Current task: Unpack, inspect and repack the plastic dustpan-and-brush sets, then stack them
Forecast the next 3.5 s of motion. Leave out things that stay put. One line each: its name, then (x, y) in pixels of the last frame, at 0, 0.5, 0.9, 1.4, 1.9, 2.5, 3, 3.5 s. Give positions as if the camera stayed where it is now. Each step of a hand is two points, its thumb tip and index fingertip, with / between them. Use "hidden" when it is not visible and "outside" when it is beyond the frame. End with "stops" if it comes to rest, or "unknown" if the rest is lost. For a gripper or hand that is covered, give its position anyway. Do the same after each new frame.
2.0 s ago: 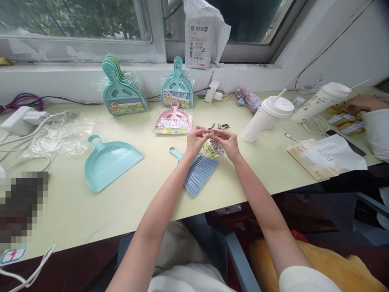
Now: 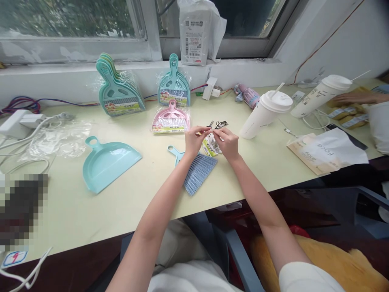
left hand: (212, 130)/(212, 130) (210, 132)/(212, 133) (211, 132)/(212, 134) (212, 132)/(212, 132) (210, 135)/(211, 134) (211, 132)/(209, 133) (209, 130)/(206, 132) (195, 121)/(197, 124)
right hand: (214, 134)/(210, 131) (212, 136)/(209, 134) (209, 136)/(206, 136) (209, 136)/(206, 136) (210, 137)/(212, 143) (209, 137)/(208, 142) (208, 137)/(208, 141) (225, 130)/(224, 136)

